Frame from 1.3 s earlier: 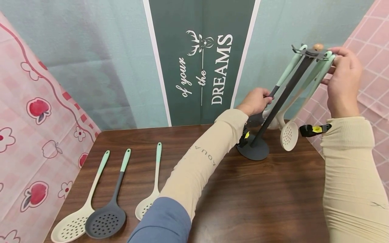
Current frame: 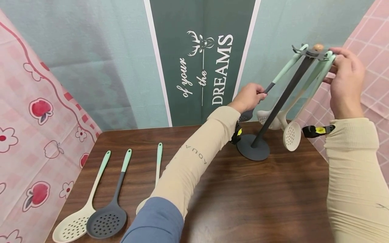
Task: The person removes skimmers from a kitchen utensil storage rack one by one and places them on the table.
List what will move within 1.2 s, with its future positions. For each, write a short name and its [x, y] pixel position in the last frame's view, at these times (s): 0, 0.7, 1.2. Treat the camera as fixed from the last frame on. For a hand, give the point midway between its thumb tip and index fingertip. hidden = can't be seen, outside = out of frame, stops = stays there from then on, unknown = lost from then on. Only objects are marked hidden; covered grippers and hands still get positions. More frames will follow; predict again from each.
dark gray skimmer with mint handle: [266, 92] [263, 88] [256, 84]
left hand: [272, 96] [270, 90] [262, 88]

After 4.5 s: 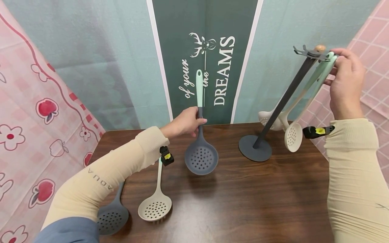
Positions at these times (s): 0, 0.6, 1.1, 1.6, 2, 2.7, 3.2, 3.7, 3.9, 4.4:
dark gray skimmer with mint handle: [201, 128] [199, 148] [198, 161] [200, 170] [200, 178] [201, 181] [199, 180] stops
left hand: [208, 122] [205, 142] [204, 153] [206, 162] [206, 171] [208, 175] [205, 175] stops

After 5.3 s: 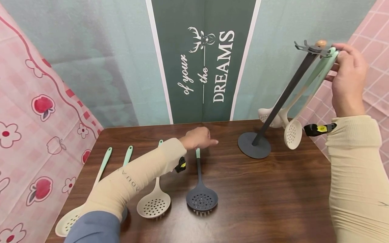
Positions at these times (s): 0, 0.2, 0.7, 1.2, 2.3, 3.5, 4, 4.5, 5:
cream skimmer with mint handle: [308, 101] [308, 101] [308, 101] [308, 101] [308, 101] [308, 101] [308, 101] [297, 97] [297, 97]
left hand: [217, 144] [226, 127] [274, 94] [305, 71] [305, 76] [298, 74] stops
right hand: [344, 48] [343, 48] [342, 46] [343, 44] [340, 45] [332, 67] [312, 88] [299, 101] [299, 104]

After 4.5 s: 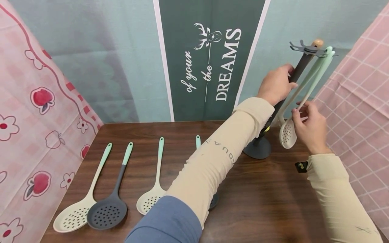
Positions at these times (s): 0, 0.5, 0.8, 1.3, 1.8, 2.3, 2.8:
cream skimmer with mint handle: [304, 101] [304, 101] [305, 101] [307, 102] [310, 101] [311, 105] [320, 102]
right hand: [304, 104] [304, 107] [305, 107] [307, 107] [310, 106] [312, 110] [320, 107]

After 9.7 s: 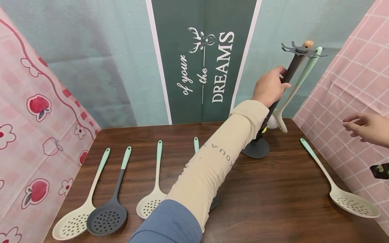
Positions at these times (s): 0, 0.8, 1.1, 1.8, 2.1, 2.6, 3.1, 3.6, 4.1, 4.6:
right hand: [350, 123] [366, 90] [359, 87] [322, 85] [308, 87] [296, 91] [294, 95] [296, 96] [297, 96] [300, 94]

